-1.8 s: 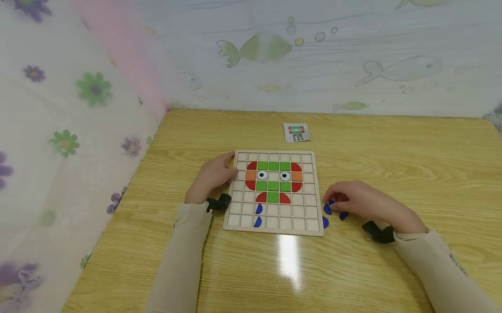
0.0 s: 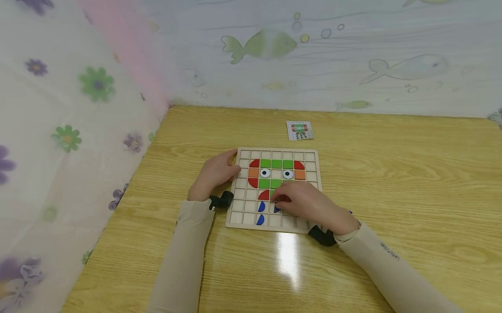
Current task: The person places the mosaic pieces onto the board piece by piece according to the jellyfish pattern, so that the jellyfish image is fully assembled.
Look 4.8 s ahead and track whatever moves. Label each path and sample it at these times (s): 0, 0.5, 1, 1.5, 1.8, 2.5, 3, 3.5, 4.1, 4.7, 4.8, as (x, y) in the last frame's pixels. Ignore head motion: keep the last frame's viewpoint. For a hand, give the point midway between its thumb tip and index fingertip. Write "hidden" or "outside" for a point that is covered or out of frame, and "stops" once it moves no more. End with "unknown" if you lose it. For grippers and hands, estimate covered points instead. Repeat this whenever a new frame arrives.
blue semicircle mosaic piece: (347, 215) (347, 215) (347, 215) (347, 215) (347, 215) (346, 210) (340, 205) (314, 197) (288, 202) (276, 219) (276, 220)
right hand: (271, 204) (272, 211) (275, 205) (310, 196) (324, 203) (340, 212) (333, 208) (309, 201) (282, 205) (270, 217) (270, 217)

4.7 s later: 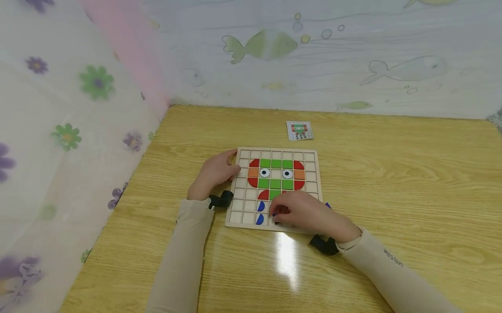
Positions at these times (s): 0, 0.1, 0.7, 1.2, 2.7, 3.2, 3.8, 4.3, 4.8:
blue semicircle mosaic piece: (328, 205) (328, 205) (328, 205) hidden (334, 203) (322, 191) (300, 196) (286, 202) (288, 210)
right hand: (270, 217) (270, 217) (271, 222) (278, 210) (326, 207) (312, 196) (294, 200) (282, 203) (282, 205)

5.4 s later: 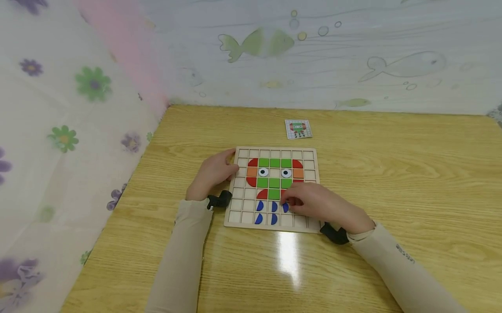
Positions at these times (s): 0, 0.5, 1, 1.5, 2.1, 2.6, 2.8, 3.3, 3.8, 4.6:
blue semicircle mosaic piece: (327, 220) (327, 220) (327, 220) (327, 220) (331, 216) (331, 212) (332, 208) (330, 205) (333, 200) (315, 196)
right hand: (283, 206) (282, 209) (296, 201) (320, 213) (326, 215) (326, 213) (327, 209) (326, 204) (326, 203) (309, 199)

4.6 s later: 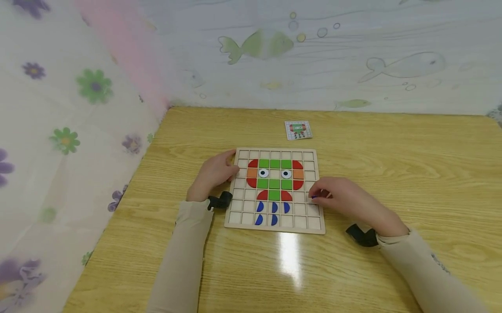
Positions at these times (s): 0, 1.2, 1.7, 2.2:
blue semicircle mosaic piece: (315, 197) (288, 222) stops
right hand: (309, 199) (284, 216) (282, 221) (282, 221)

